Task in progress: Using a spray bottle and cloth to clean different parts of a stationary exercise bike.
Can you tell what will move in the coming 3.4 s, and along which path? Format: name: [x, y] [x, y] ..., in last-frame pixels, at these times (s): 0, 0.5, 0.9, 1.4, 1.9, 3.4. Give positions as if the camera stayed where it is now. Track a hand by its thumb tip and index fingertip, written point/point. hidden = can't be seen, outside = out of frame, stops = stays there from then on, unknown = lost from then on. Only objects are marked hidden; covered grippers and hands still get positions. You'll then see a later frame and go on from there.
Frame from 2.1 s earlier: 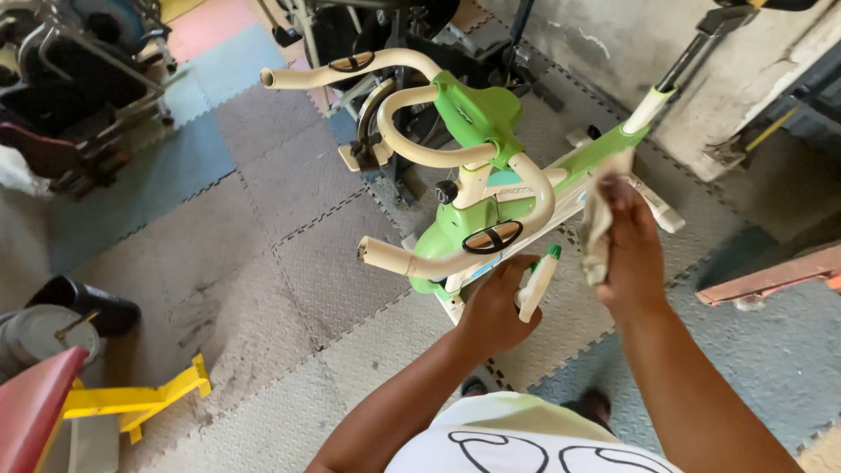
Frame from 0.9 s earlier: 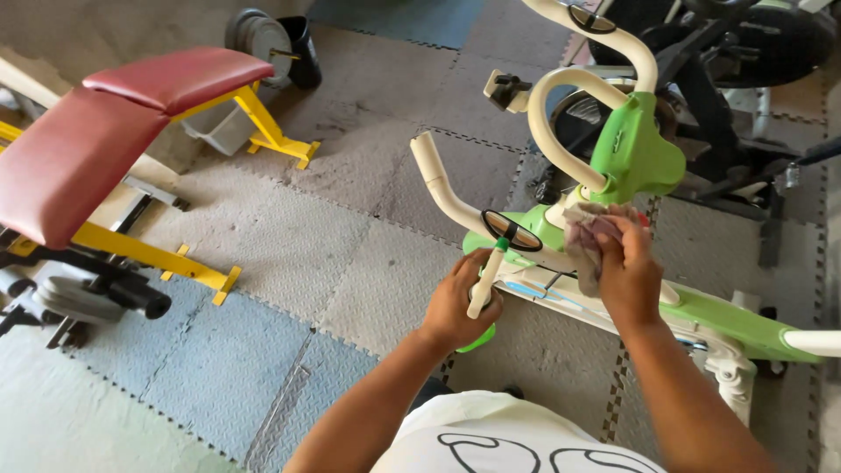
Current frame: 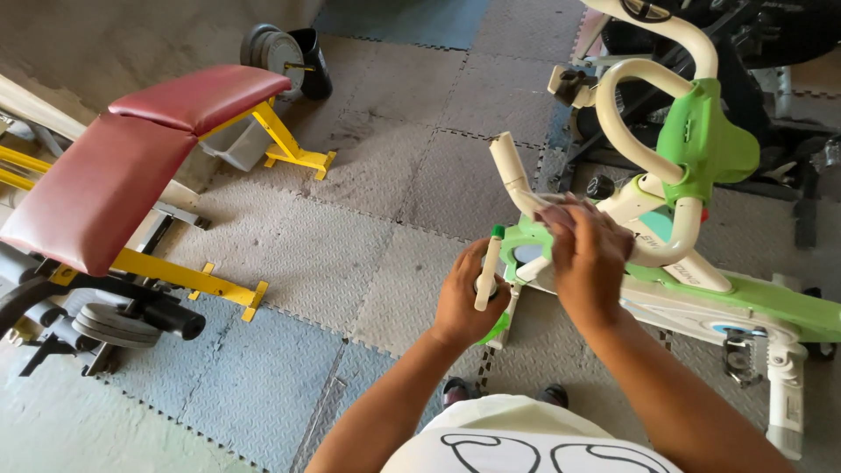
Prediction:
green spray bottle with white trigger head: [486, 281] [487, 280] [485, 277] [485, 281] [486, 283] [510, 289]
beige and pink cleaning cloth: [578, 217] [531, 205] [587, 211] [529, 191] [482, 162] [571, 180]
left hand: [500, 284]/[490, 238] [501, 283]/[492, 236] [499, 279]/[488, 233] [499, 283]/[486, 236] [499, 282]/[486, 239] [523, 291]/[510, 244]
right hand: [560, 223]/[564, 208] [533, 227]/[523, 215] [600, 211]/[618, 181] [523, 216]/[550, 169] [481, 181]/[529, 117] [581, 210]/[598, 164]

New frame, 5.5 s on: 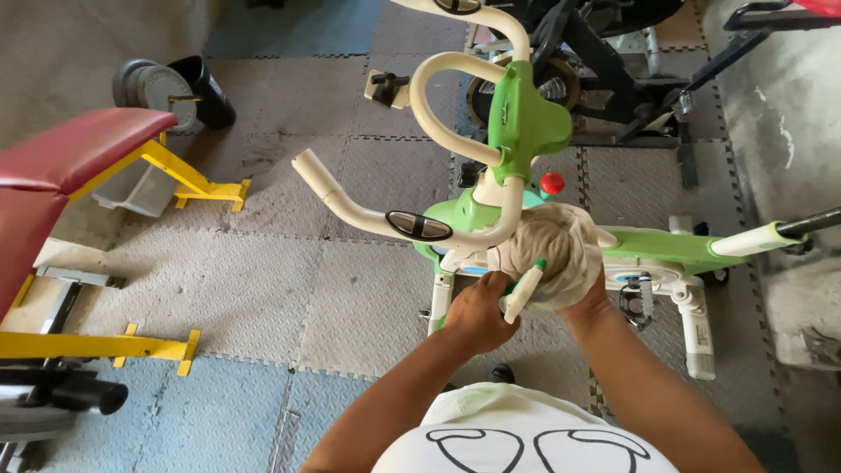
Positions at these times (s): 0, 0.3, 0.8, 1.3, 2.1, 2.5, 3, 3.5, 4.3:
green spray bottle with white trigger head: [520, 294] [523, 297] [517, 297] [518, 280] [540, 231] [541, 226] [523, 238] [530, 236] [532, 237]
beige and pink cleaning cloth: [555, 252] [561, 254] [559, 263] [554, 260] [570, 127] [538, 188] [532, 174] [523, 174] [561, 186]
left hand: [515, 320]/[512, 281] [517, 325]/[520, 273] [509, 320]/[513, 273] [507, 300]/[500, 267] [547, 246]/[525, 210] [547, 245]/[520, 211] [532, 255]/[498, 220] [544, 254]/[508, 219] [543, 254]/[512, 221]
right hand: [525, 256]/[534, 220] [564, 237]/[547, 218] [515, 257]/[522, 228] [567, 226]/[532, 212] [578, 126]/[564, 109] [546, 174]/[537, 161] [512, 175]/[509, 167] [521, 156]/[517, 154] [568, 183]/[560, 178]

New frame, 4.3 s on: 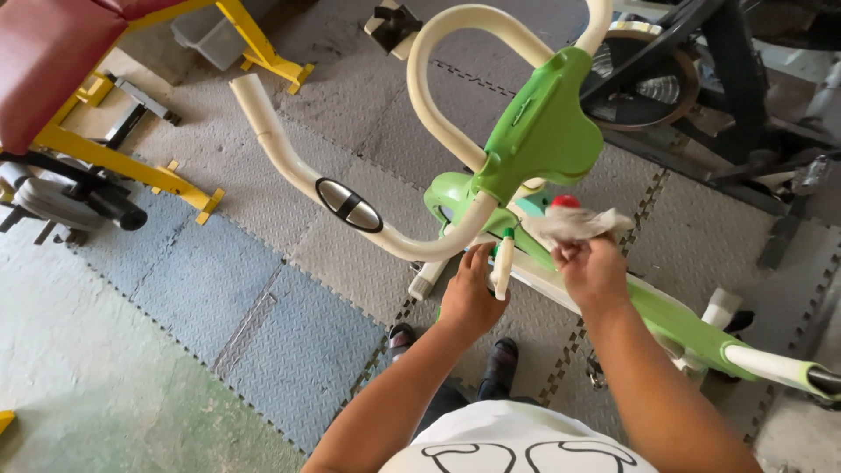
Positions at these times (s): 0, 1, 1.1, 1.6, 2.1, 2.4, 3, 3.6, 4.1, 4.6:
green spray bottle with white trigger head: [502, 268] [491, 260] [490, 258] [479, 263] [477, 261] [468, 260] [483, 264] [466, 269] [473, 258] [492, 257]
beige and pink cleaning cloth: [576, 225] [539, 199] [534, 197] [539, 196] [546, 218] [550, 231] [558, 256] [516, 210] [529, 205] [565, 245]
left hand: [504, 291]/[490, 241] [495, 284]/[479, 237] [494, 284]/[480, 238] [484, 281]/[467, 242] [480, 277]/[468, 236] [473, 279]/[460, 242] [484, 284]/[476, 242] [481, 268]/[470, 244] [486, 260]/[475, 230] [499, 270]/[492, 235]
right hand: [585, 225]/[580, 215] [542, 219]/[542, 217] [533, 224]/[533, 222] [532, 230]/[521, 205] [480, 210]/[477, 209] [477, 203]/[475, 190] [557, 273]/[551, 263] [520, 238]/[514, 219] [501, 227]/[492, 217] [560, 264]/[550, 247]

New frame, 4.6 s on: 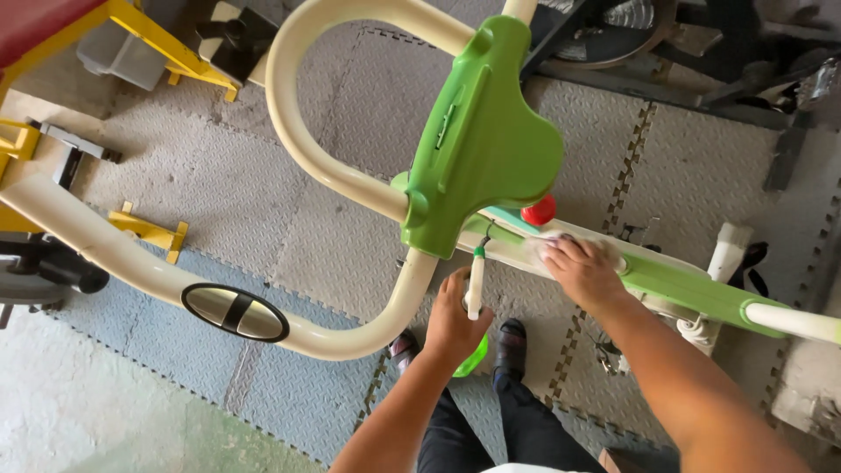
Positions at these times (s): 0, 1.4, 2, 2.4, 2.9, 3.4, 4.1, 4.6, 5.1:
green spray bottle with white trigger head: [474, 294] [503, 309] [529, 309] [575, 309] [593, 313] [611, 291] [570, 286] [621, 301] [598, 290]
beige and pink cleaning cloth: [559, 247] [586, 233] [589, 222] [631, 242] [659, 261] [648, 242] [604, 210] [677, 255] [638, 239]
left hand: [486, 309]/[469, 268] [508, 322]/[511, 275] [534, 322]/[536, 276] [578, 323]/[578, 281] [600, 327]/[595, 292] [617, 307]/[610, 268] [585, 300]/[571, 262] [624, 313]/[616, 273] [606, 307]/[591, 268]
right hand: [557, 270]/[541, 253] [586, 253]/[596, 219] [583, 244]/[594, 220] [628, 268]/[643, 239] [649, 274]/[648, 265] [646, 268]/[647, 241] [606, 240]/[610, 218] [675, 281]/[674, 250] [648, 247]/[649, 231]

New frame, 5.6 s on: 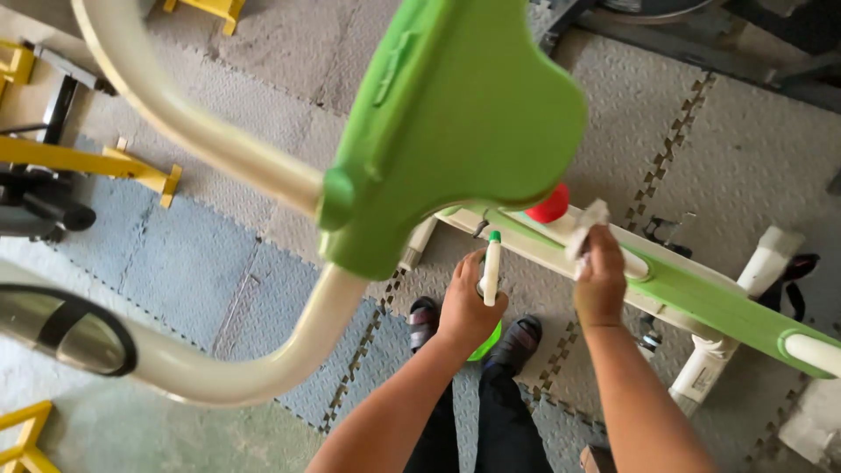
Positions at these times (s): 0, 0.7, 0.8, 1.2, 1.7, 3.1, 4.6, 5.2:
green spray bottle with white trigger head: [490, 279] [394, 344] [373, 344] [275, 373] [239, 345] [86, 311] outside outside
beige and pink cleaning cloth: [586, 231] [451, 317] [424, 314] [340, 321] [282, 293] [159, 271] outside outside
left hand: [500, 297]/[484, 251] [389, 368]/[390, 325] [366, 374]/[365, 335] [255, 409]/[272, 358] [229, 384]/[236, 326] [54, 335]/[104, 282] outside outside
right hand: [586, 253]/[587, 233] [472, 289]/[458, 275] [451, 292]/[432, 277] [372, 318]/[346, 294] [305, 287]/[280, 272] [173, 275]/[166, 248] outside outside

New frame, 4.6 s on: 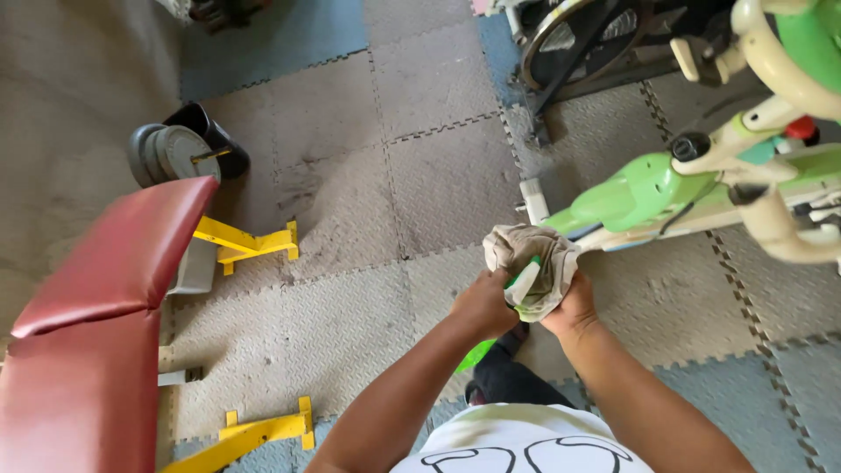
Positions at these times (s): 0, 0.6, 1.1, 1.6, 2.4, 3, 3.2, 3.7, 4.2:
green spray bottle with white trigger head: [518, 288] [537, 182] [528, 170] [485, 166] [519, 182] [522, 186] [523, 187] [517, 185] [504, 184]
beige and pink cleaning cloth: [536, 263] [562, 165] [558, 183] [504, 202] [594, 166] [561, 192] [539, 207] [595, 175] [568, 177]
left hand: [513, 316]/[508, 279] [529, 200]/[530, 178] [509, 182]/[530, 163] [469, 172]/[493, 156] [505, 190]/[524, 170] [511, 195]/[527, 177] [510, 195]/[528, 177] [505, 192]/[523, 175] [493, 191]/[511, 174]
right hand: [565, 248]/[534, 235] [591, 154]/[570, 143] [581, 185]/[570, 168] [523, 204]/[517, 192] [579, 171]/[594, 167] [544, 190]/[550, 182] [523, 205]/[529, 205] [573, 180]/[587, 165] [551, 181]/[559, 171]

